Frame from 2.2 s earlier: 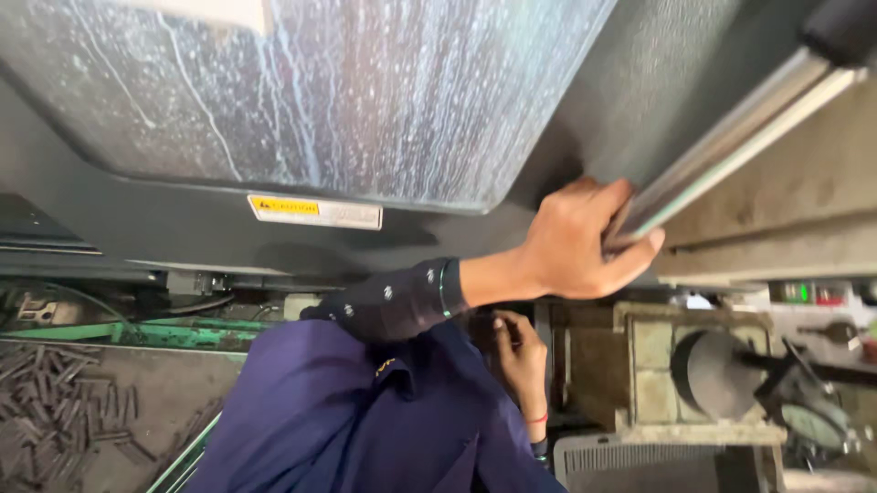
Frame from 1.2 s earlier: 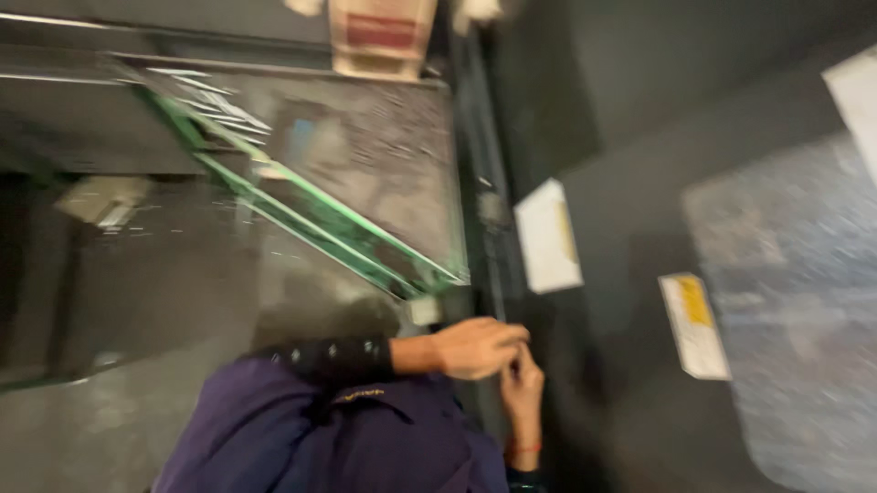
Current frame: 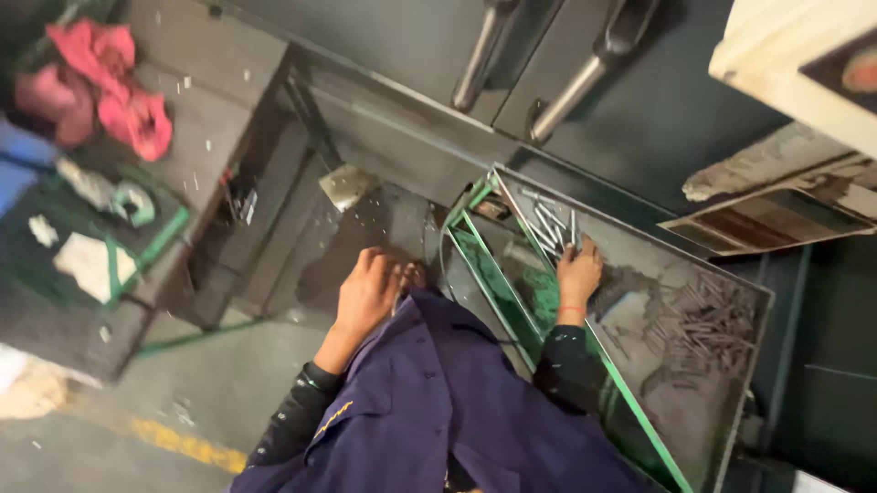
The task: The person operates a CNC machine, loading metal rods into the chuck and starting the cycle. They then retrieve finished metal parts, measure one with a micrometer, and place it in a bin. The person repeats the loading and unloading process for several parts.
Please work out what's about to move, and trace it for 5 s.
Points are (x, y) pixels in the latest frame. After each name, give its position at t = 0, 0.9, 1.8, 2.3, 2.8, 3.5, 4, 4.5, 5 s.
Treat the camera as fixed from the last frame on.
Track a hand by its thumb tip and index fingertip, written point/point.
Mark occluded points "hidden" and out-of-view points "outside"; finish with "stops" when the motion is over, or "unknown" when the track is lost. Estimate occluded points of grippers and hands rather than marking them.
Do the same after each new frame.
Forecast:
grey lathe sliding door with paper sheet: (397, 34) outside outside outside outside stops
shiny metal rod blank: (570, 251) (494, 320) (451, 253) (468, 185) (480, 177) (475, 101) outside outside outside
left hand: (397, 269)/(392, 259) (513, 59)/(509, 88) outside/(338, 2) outside outside outside outside outside outside
right hand: (569, 239)/(583, 228) (493, 317)/(502, 308) (447, 254)/(451, 253) (469, 186)/(473, 181) (480, 177)/(484, 172) (479, 101)/(481, 96) outside outside outside

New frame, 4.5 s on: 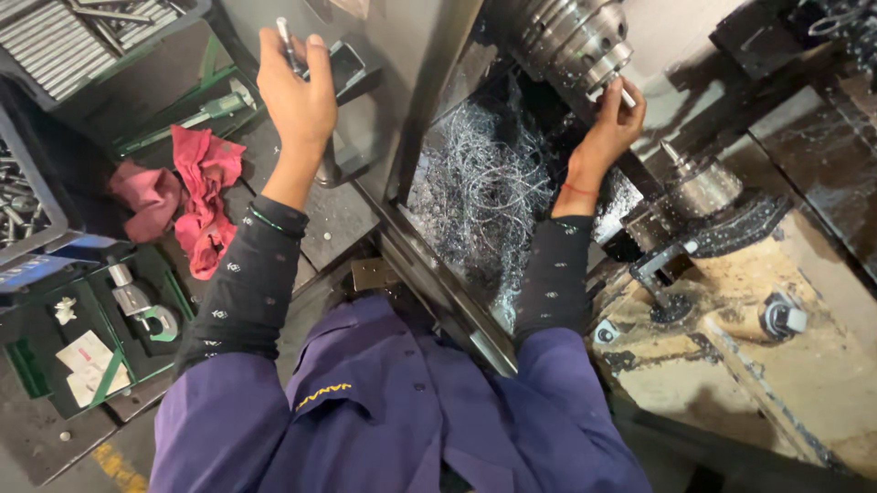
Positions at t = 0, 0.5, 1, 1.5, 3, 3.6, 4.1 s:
grey lathe sliding door with paper sheet: (363, 75) (363, 75) (351, 90) (333, 153) outside stops
machined metal pin with collar: (289, 45) (289, 47) (316, 32) (382, 47) (494, 257) (466, 374) (469, 376)
left hand: (315, 39)/(299, 54) (313, 39)/(298, 57) (356, 22)/(330, 29) (425, 53)/(406, 21) (522, 260)/(514, 248) (484, 345)/(488, 377) (479, 343)/(488, 380)
right hand: (621, 73)/(625, 69) (614, 80)/(621, 75) (616, 99)/(638, 74) outside outside outside outside

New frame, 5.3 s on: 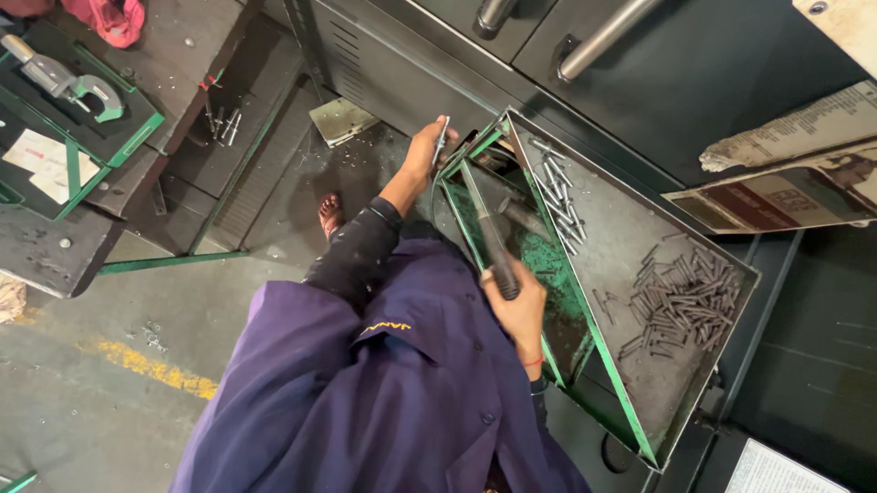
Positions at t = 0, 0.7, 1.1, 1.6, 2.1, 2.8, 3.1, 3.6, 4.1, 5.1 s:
machined metal pin with collar: (441, 140) (450, 165) (452, 157) (354, 90) (271, 51) (199, 78) (196, 64) (171, 66) (170, 82) (185, 141)
air blow gun: (497, 256) (597, 266) (597, 266) hidden hidden hidden hidden hidden hidden hidden
digital micrometer: (64, 81) (64, 81) (64, 81) (64, 81) (64, 81) (64, 81) (64, 81) (64, 81) (64, 81) (143, 91)
left hand: (447, 109)/(458, 132) (451, 150)/(462, 149) (443, 143)/(451, 144) (355, 98)/(367, 92) (230, 112)/(236, 106) (212, 100)/(215, 92) (202, 88)/(212, 80) (127, 170)/(108, 173) (178, 94)/(192, 86) (206, 148)/(185, 138)
right hand: (487, 271)/(506, 256) (546, 199)/(574, 188) (441, 161)/(444, 147) (348, 76)/(356, 74) (275, 32)/(281, 31) (180, 70)/(179, 65) (182, 54)/(185, 56) (168, 40)/(170, 37) (169, 80)/(162, 68) (126, 67)/(147, 62)

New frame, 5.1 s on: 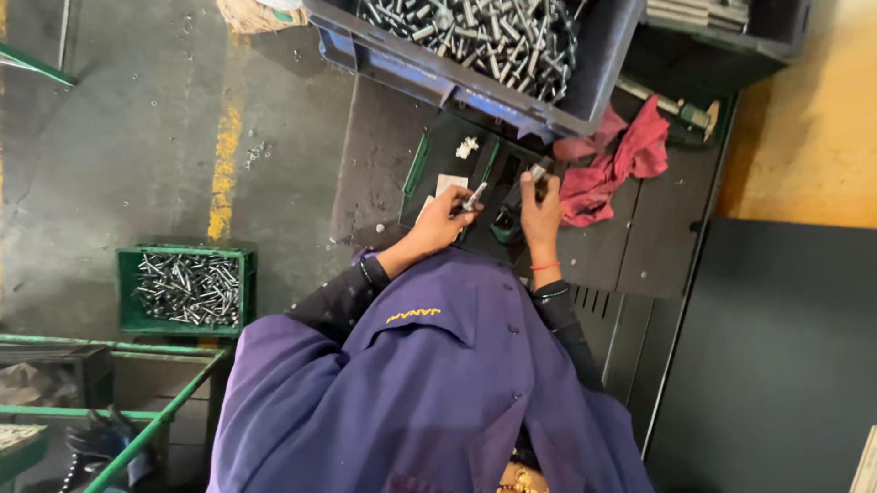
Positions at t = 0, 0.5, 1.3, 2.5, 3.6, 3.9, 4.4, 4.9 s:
machined metal pin with collar: (474, 197) (511, 215) (516, 246) stops
digital micrometer: (519, 205) (556, 211) (552, 217) stops
left hand: (474, 215)/(476, 196) (501, 224)/(517, 211) (498, 241)/(520, 232) stops
right hand: (527, 167)/(534, 170) (589, 178)/(576, 182) (579, 190)/(571, 191) (584, 204)/(574, 191) (577, 199)/(577, 193) (578, 199)/(576, 190) (580, 200)/(572, 197) (578, 201)/(574, 197)

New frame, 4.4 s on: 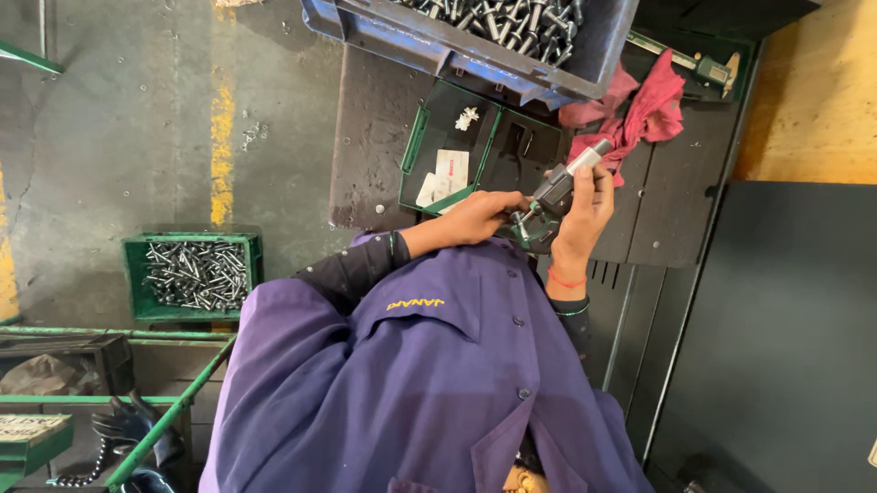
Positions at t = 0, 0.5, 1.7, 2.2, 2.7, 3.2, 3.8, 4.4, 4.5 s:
machined metal pin with collar: (521, 223) (520, 224) (520, 224) (520, 222) (518, 224) (506, 103) hidden hidden hidden
digital micrometer: (559, 190) (558, 192) (560, 200) (561, 198) (558, 199) (528, 182) (515, 166) stops
left hand: (503, 219)/(526, 209) (504, 220)/(527, 209) (500, 220)/(526, 211) (504, 220)/(526, 210) (500, 221)/(523, 211) (504, 127)/(497, 101) (523, 33)/(518, 13) (514, 15)/(498, 19) (510, 9)/(493, 10)
right hand: (587, 170)/(580, 166) (585, 171)/(581, 167) (591, 177)/(584, 172) (597, 179)/(579, 178) (590, 178)/(579, 175) (552, 146)/(543, 145) (538, 193)/(543, 178) (531, 223)/(536, 209) (531, 232)/(535, 219)

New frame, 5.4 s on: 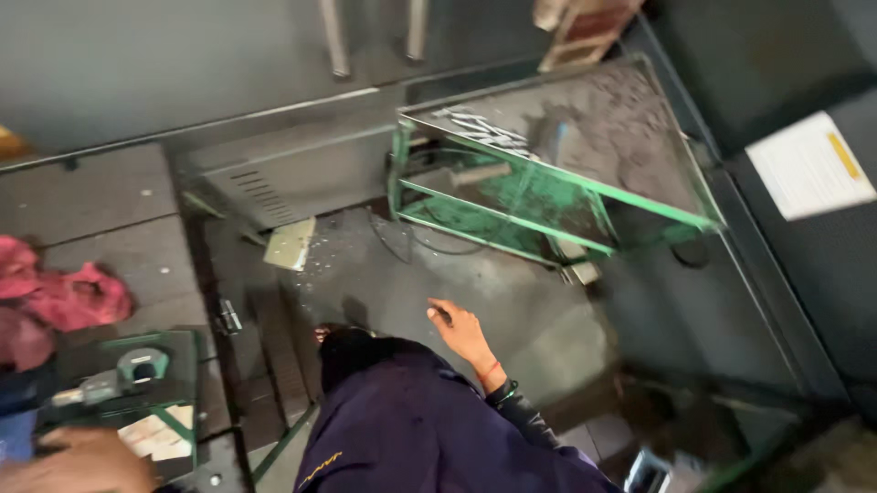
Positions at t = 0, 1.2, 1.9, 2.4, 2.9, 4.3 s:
CNC sliding door with large window: (815, 123) (815, 123) (815, 123) (815, 123) (815, 123) outside
thin dark metal rod: hidden hidden hidden (510, 174) (707, 264) (702, 392)
left hand: (51, 427)/outside (578, 212)/(582, 197) (549, 189)/(555, 171) (522, 184)/(517, 160) (684, 268)/(689, 265) outside
right hand: (429, 311)/(430, 299) (611, 337)/(615, 330) (622, 298)/(627, 295) (655, 264)/(658, 257) (722, 271)/(748, 262) (702, 374)/(701, 384)

